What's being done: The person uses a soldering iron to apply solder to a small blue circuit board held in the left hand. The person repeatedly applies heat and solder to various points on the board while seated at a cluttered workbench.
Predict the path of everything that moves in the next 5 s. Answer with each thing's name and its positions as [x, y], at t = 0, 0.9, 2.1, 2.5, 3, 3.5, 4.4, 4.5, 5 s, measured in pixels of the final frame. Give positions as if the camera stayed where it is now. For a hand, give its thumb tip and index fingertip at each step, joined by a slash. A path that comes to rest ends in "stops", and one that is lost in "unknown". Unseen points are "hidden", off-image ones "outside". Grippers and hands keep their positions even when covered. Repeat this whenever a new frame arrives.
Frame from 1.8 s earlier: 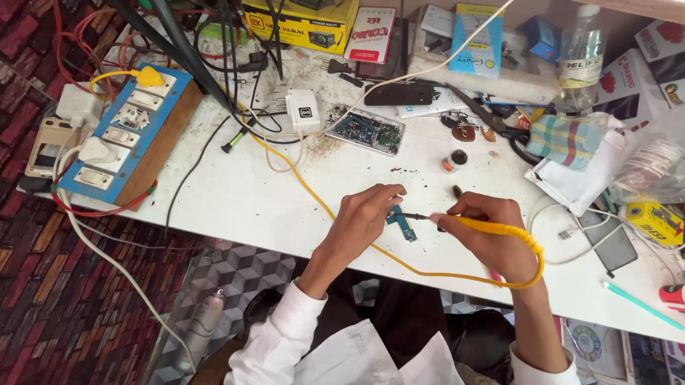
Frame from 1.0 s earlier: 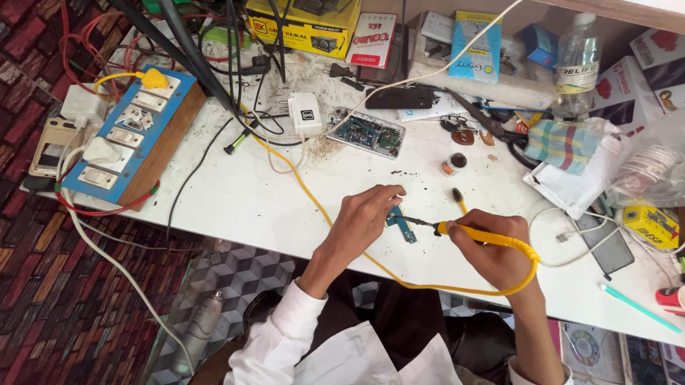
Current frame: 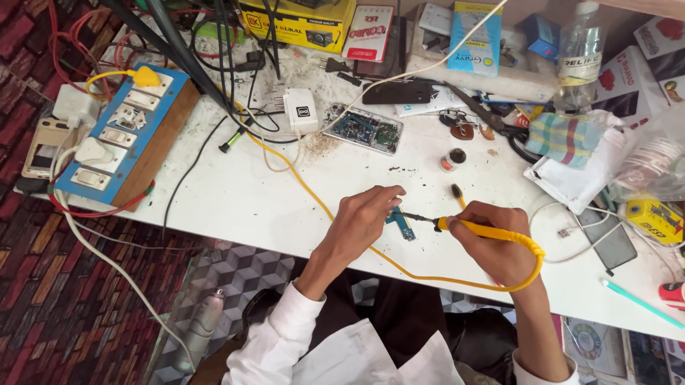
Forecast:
yellow soldering iron: [467, 227] [462, 232] [463, 223] [462, 222] [464, 217] [474, 203] [471, 213] stops
right hand: [453, 223]/[458, 226] [448, 226]/[456, 231] [451, 221]/[454, 224] [451, 217]/[456, 226] [449, 220]/[451, 219] [460, 195]/[464, 214] [465, 210]/[463, 216] [461, 210]/[461, 213] [455, 217]/[454, 216]

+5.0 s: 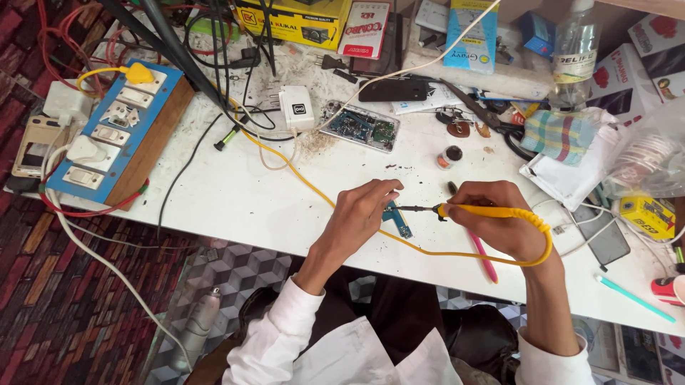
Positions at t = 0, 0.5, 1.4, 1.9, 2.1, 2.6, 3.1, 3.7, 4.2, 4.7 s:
yellow soldering iron: [467, 211] [465, 210] [464, 226] [463, 224] [466, 225] [466, 226] [554, 196] [505, 175] [520, 214] [473, 235]
right hand: [451, 214]/[451, 214] [455, 207]/[458, 217] [454, 219]/[460, 226] [454, 216]/[461, 225] [454, 216]/[461, 223] [456, 217]/[461, 224] [554, 188]/[545, 198] [499, 163]/[499, 167] [516, 204]/[509, 207] [465, 223]/[467, 234]

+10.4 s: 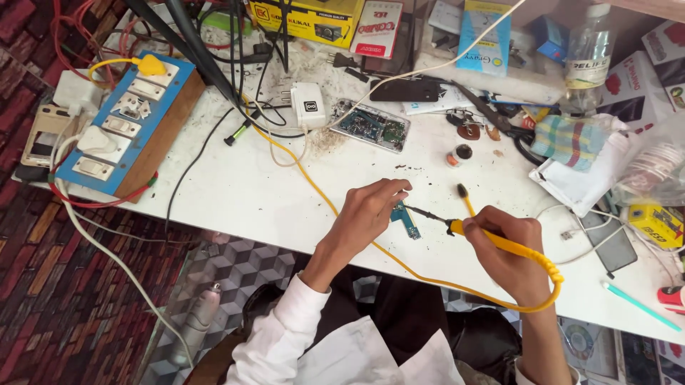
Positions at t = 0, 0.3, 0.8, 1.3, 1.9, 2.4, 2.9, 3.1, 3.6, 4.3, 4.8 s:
right hand: [468, 223]/[472, 229] [460, 226]/[464, 233] [460, 225]/[466, 233] [461, 226]/[466, 233] [456, 235]/[459, 236] [467, 225]/[467, 228] [465, 224]/[467, 230] [465, 223]/[467, 230] [469, 223]/[468, 229] [469, 218]/[472, 231] [464, 220]/[467, 225]

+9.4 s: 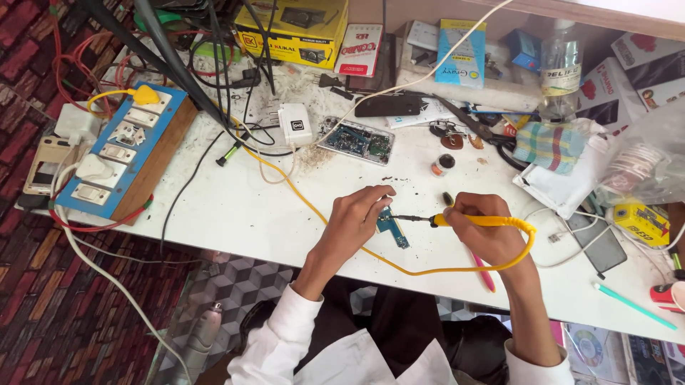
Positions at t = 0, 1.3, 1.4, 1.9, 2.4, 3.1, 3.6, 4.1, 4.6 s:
yellow soldering iron: [460, 220] [460, 221] [461, 221] [468, 237] [463, 242] [455, 237] [449, 238] [440, 240] [435, 239]
right hand: [449, 215]/[458, 226] [451, 216]/[456, 225] [450, 216]/[454, 223] [454, 231]/[459, 236] [450, 234]/[456, 238] [440, 229]/[450, 236] [435, 229]/[446, 236] [428, 230]/[440, 242] [420, 233]/[434, 241]

